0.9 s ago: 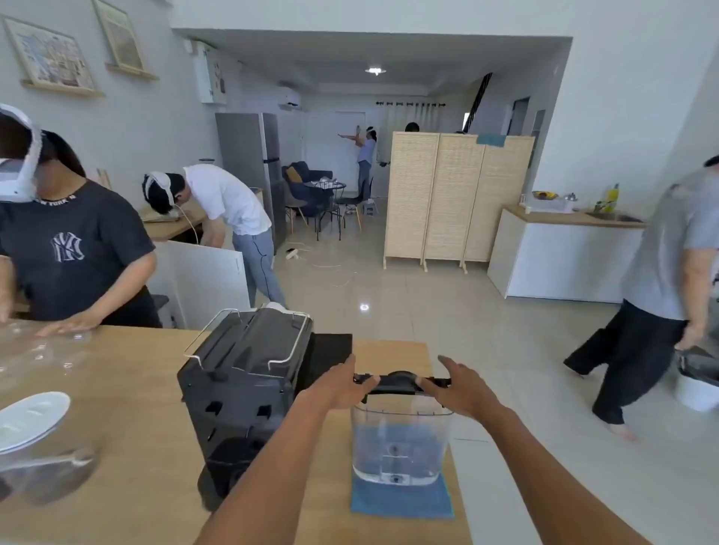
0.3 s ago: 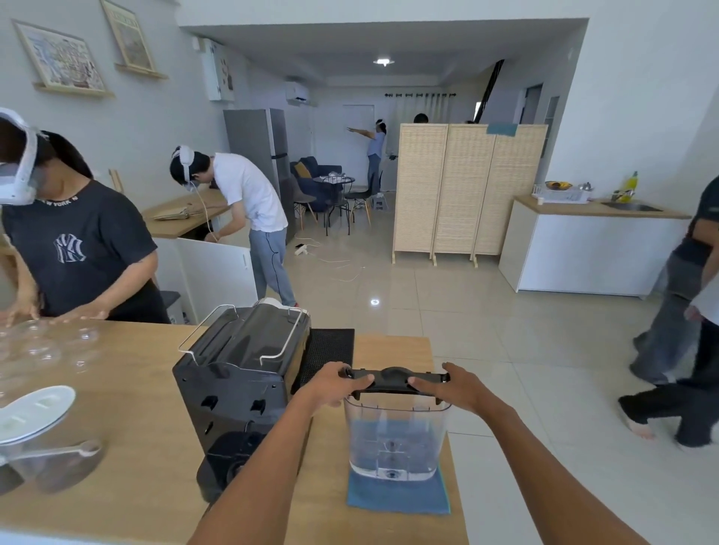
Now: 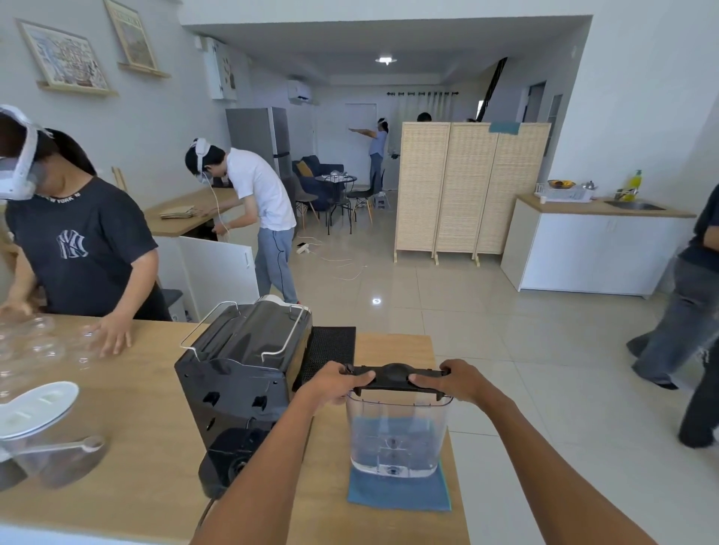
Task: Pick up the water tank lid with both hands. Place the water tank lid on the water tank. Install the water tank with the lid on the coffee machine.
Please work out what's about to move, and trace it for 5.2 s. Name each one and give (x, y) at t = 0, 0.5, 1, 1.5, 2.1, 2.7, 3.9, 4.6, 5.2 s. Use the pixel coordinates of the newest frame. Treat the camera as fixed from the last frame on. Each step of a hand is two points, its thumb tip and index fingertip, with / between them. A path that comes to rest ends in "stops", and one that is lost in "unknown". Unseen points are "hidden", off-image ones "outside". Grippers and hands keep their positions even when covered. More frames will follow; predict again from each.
black water tank lid: (394, 376) (396, 369) (398, 364) (400, 369) (399, 370) (401, 373) (395, 389) (264, 383) (213, 368)
clear plastic water tank: (397, 434) (397, 434) (397, 434) (397, 434) (397, 434) (397, 434) (394, 442) (264, 450) (206, 428)
left hand: (376, 378)/(362, 385) (372, 374)/(364, 361) (382, 365)/(367, 350) (379, 352)/(364, 344) (383, 356)/(361, 340) (377, 355)/(356, 341) (382, 417)/(363, 365) (235, 423)/(215, 363) (183, 396)/(174, 347)
right hand: (411, 377)/(438, 388) (409, 375)/(425, 376) (413, 374)/(428, 349) (428, 376)/(433, 351) (426, 360)/(429, 344) (430, 362)/(429, 345) (415, 421)/(430, 370) (285, 420)/(314, 357) (227, 400)/(264, 348)

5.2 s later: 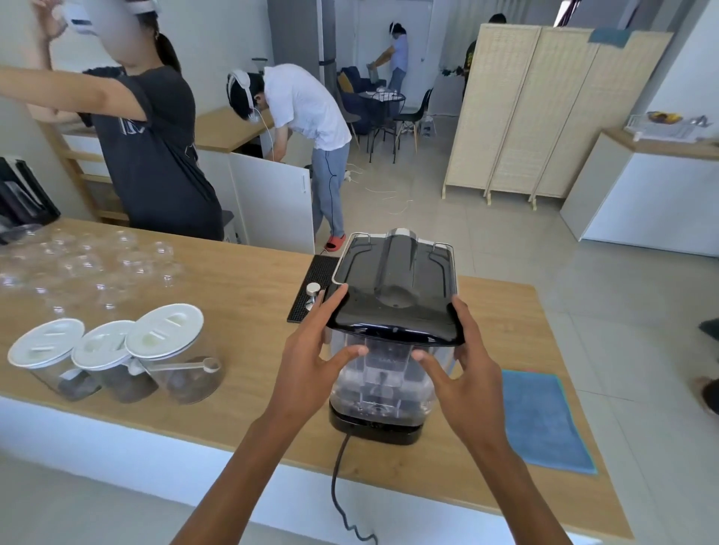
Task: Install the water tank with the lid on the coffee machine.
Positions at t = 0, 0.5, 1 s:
black water tank lid: (395, 315) (387, 334) (389, 334)
clear plastic water tank: (386, 380) (378, 388) (377, 390)
left hand: (366, 344)/(344, 286) (359, 358)/(339, 304) (354, 362)/(326, 300)
right hand: (414, 353)/(457, 297) (404, 369)/(446, 315) (413, 373)/(468, 323)

